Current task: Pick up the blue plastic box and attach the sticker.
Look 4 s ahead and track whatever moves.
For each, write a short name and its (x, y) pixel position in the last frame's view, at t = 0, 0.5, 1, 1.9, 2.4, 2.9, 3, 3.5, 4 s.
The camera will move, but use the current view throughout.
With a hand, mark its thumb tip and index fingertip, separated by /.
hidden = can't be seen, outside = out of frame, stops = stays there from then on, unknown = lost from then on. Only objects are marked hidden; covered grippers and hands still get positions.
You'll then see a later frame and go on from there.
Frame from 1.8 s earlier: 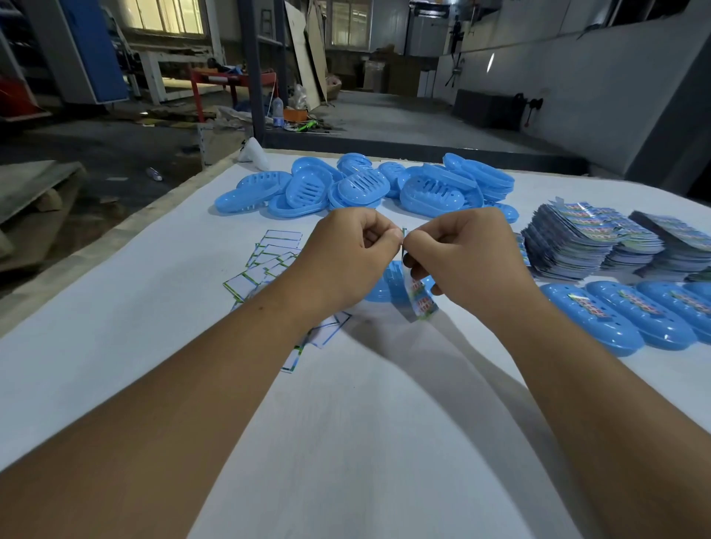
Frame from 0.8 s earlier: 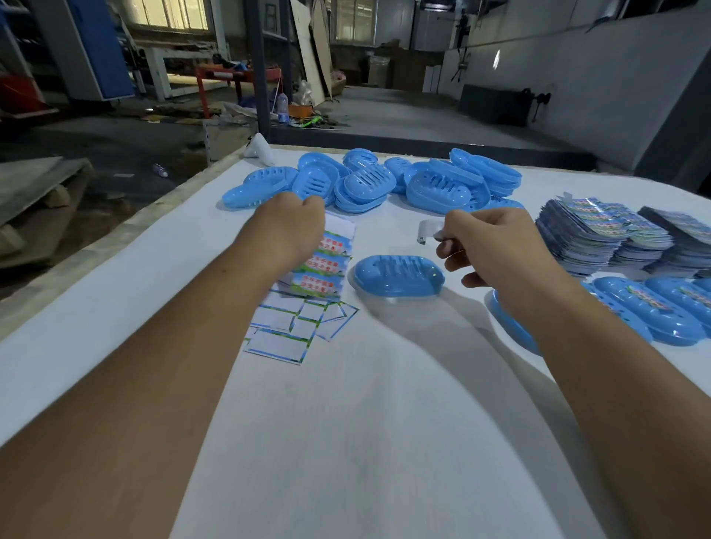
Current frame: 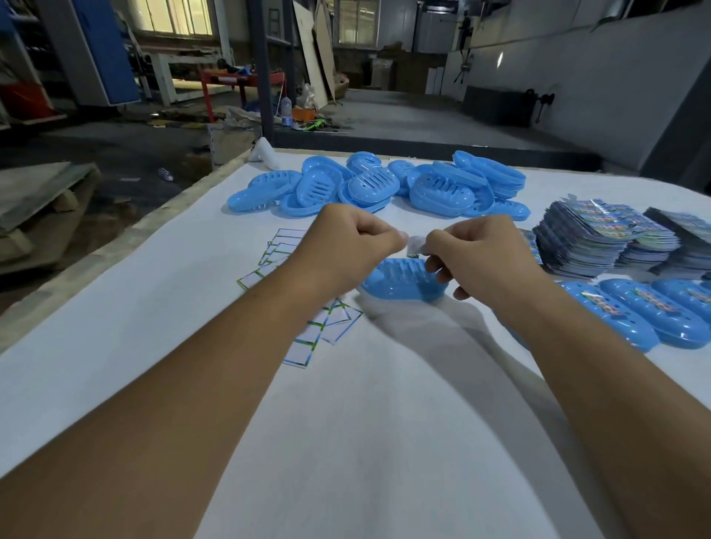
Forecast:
small colorful sticker: (416, 244) (405, 244) (408, 248) (407, 261) (405, 267) hidden hidden hidden hidden
left hand: (410, 234)/(400, 248) (409, 239)/(399, 252) (402, 241)/(394, 254) (406, 257)/(394, 264) (393, 265)/(383, 279) (398, 251)/(379, 252) (396, 250)/(377, 249) (400, 253)/(370, 243) (407, 272)/(394, 244)
right hand: (429, 239)/(426, 262) (415, 243)/(407, 262) (425, 245)/(431, 265) (413, 254)/(432, 276) (408, 261)/(427, 279) (414, 258)/(433, 279) (412, 258)/(433, 278) (407, 258)/(435, 279) (410, 264)/(396, 245)

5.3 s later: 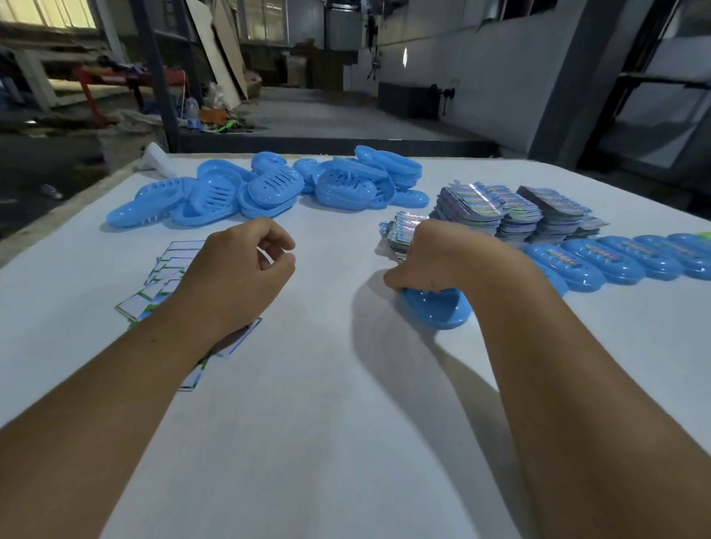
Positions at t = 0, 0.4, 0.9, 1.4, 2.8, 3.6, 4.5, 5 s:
blue plastic soap box: (435, 302) (440, 296) hidden hidden (413, 272) stops
blue plastic soap box: (212, 194) (212, 194) (212, 194) (205, 193) (299, 272) (293, 271) (282, 274) (282, 274)
sheet of colorful stickers: (150, 319) (150, 319) (150, 319) (150, 319) (176, 325) (182, 312) (282, 244) (265, 243)
small colorful sticker: hidden hidden hidden (189, 305) hidden hidden (300, 231) (285, 230)
small colorful sticker: hidden hidden hidden (180, 323) hidden hidden (303, 255) (287, 253)
left hand: (290, 252)/(290, 249) (261, 240)/(260, 243) (218, 241)/(209, 236) (203, 224)/(194, 212) (217, 259)/(187, 264) (214, 267)/(203, 257) (264, 225)/(235, 210) (246, 224)/(223, 211)
right hand: (397, 277)/(421, 273) (396, 261)/(418, 257) (325, 266)/(331, 252) (323, 257)/(326, 244) (303, 291)/(304, 239) (302, 281)/(304, 236) (309, 221)/(313, 191) (276, 245)/(284, 230)

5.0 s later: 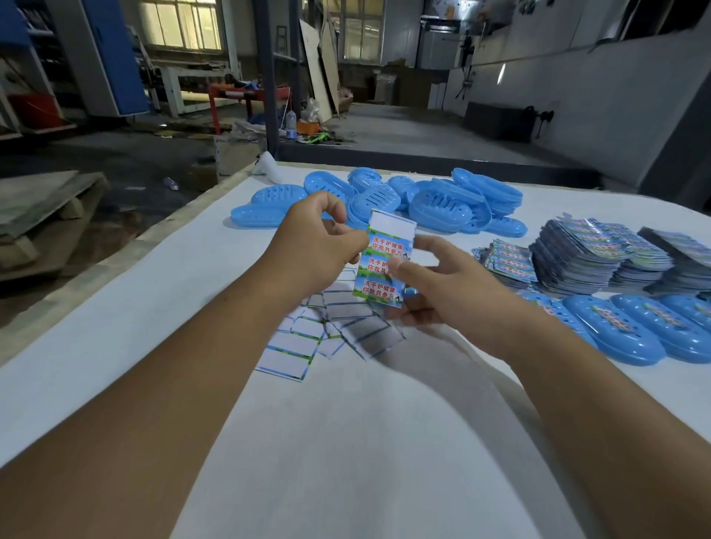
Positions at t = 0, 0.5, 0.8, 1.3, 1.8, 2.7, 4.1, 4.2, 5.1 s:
sheet of colorful stickers: (384, 259) (398, 260) (401, 261) (401, 261) (396, 267) (398, 271) (339, 278) (334, 287) hidden
small colorful sticker: (387, 246) (398, 247) (400, 248) (399, 248) (397, 256) (399, 261) (428, 256) (425, 258) (402, 261)
small colorful sticker: (381, 267) (397, 270) (401, 271) (401, 271) hidden hidden hidden hidden hidden
left hand: (359, 236)/(343, 223) (371, 239)/(351, 227) (377, 239)/(359, 228) (377, 239)/(357, 226) (388, 255)/(365, 238) (389, 254)/(369, 243) (323, 246)/(323, 257) (317, 256)/(313, 261) (402, 252)/(400, 267)
right hand: (385, 260)/(390, 246) (407, 242)/(411, 230) (410, 243)/(414, 229) (410, 241)/(416, 228) (399, 253)/(401, 266) (410, 257)/(404, 278) (445, 250)/(434, 269) (442, 252)/(430, 270) (408, 259)/(406, 278)

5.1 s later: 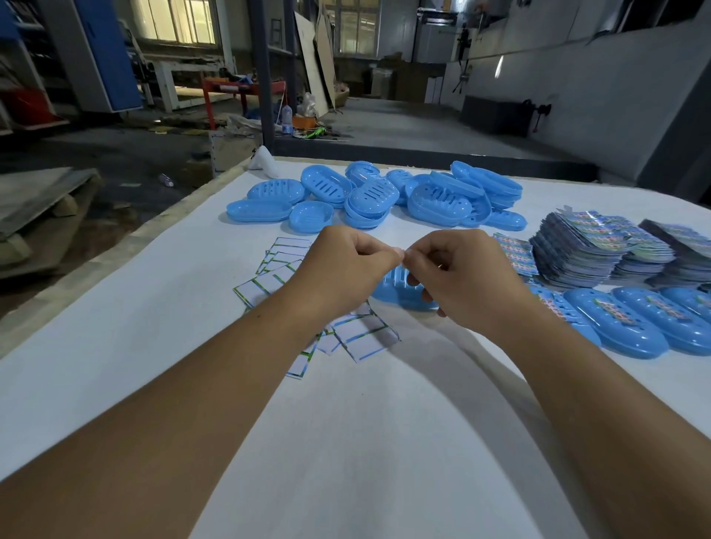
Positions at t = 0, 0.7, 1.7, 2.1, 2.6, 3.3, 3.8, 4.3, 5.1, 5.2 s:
blue plastic soap box: (407, 288) (407, 288) (407, 288) (412, 288) (411, 290) (411, 288) (410, 285) (500, 330) (540, 337) hidden
small colorful sticker: (402, 256) (393, 257) (412, 261) (407, 272) hidden hidden (406, 280) hidden hidden hidden
left hand: (402, 246)/(400, 261) (388, 249)/(382, 262) (405, 251)/(391, 272) (394, 263)/(375, 285) (400, 267)/(385, 282) (402, 260)/(382, 256) (384, 238)/(373, 239) (390, 251)/(379, 247) (346, 234)/(342, 238) (325, 228)/(321, 215)
right hand: (408, 253)/(407, 273) (396, 258)/(391, 259) (414, 253)/(437, 278) (409, 266)/(434, 290) (410, 270)/(430, 286) (413, 261)/(442, 268) (386, 293)/(385, 254) (449, 309)/(506, 305) (433, 290)/(447, 273) (414, 295)/(425, 279)

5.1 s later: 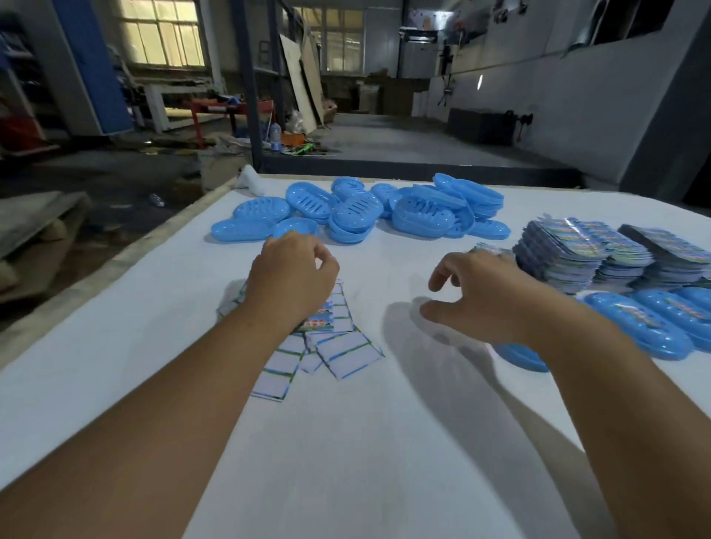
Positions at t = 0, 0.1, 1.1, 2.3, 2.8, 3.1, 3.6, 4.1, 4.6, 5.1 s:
blue plastic soap box: (295, 229) (295, 229) (367, 253) (393, 305) stops
sheet of colorful stickers: (319, 311) (319, 311) (319, 311) (350, 276) (382, 247) (380, 248) (384, 249) (379, 258) (376, 257) (383, 254)
small colorful sticker: hidden (311, 310) (311, 310) (348, 286) (381, 257) (379, 258) (379, 261) (377, 271) (374, 270) (394, 266)
left hand: (329, 251)/(326, 255) (308, 245)/(304, 232) (330, 219)/(342, 236) (349, 259)/(331, 224) (360, 251)/(347, 214) (359, 251)/(351, 214) (368, 257)/(360, 225) (375, 263)/(372, 240) (375, 261)/(368, 238) (355, 255)/(350, 236)
right hand: (417, 304)/(431, 286) (398, 309)/(409, 293) (376, 296)/(387, 220) (390, 265)/(394, 240) (390, 253)/(397, 232) (388, 255)/(399, 231) (381, 258)/(396, 262) (386, 269)/(384, 286) (386, 266)/(380, 283) (403, 263)/(401, 281)

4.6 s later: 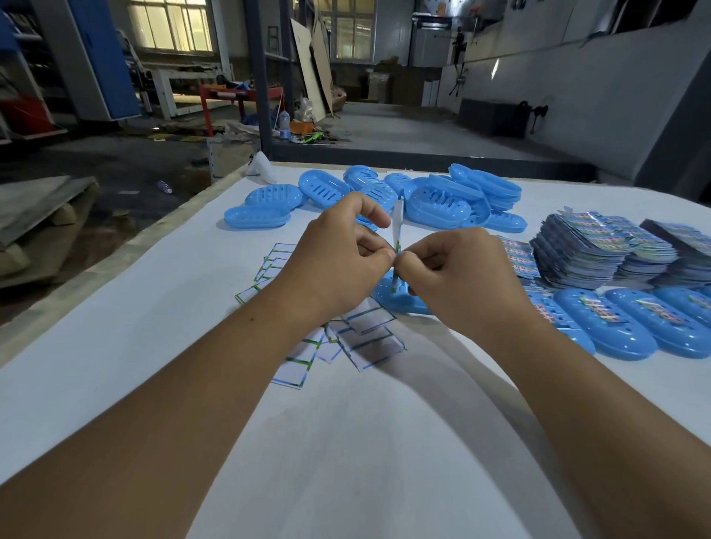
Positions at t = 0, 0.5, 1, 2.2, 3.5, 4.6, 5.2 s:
blue plastic soap box: (409, 293) (409, 293) (409, 293) (409, 293) (409, 293) (429, 295) (425, 294)
sheet of colorful stickers: (397, 246) (403, 243) (362, 251) hidden hidden hidden hidden
small colorful sticker: (396, 258) (415, 255) (440, 257) (410, 269) (416, 267) hidden hidden
left hand: (393, 250)/(388, 226) (373, 243)/(369, 224) (338, 247)/(346, 251) (410, 270)/(409, 278) (405, 259)/(393, 275) (411, 273)/(388, 281) (415, 268)/(384, 267)
right hand: (405, 255)/(398, 272) (422, 253)/(419, 270) (444, 256)/(437, 274) (418, 266)/(425, 283) (421, 258)/(442, 283) (423, 273)/(446, 292) (422, 266)/(455, 272)

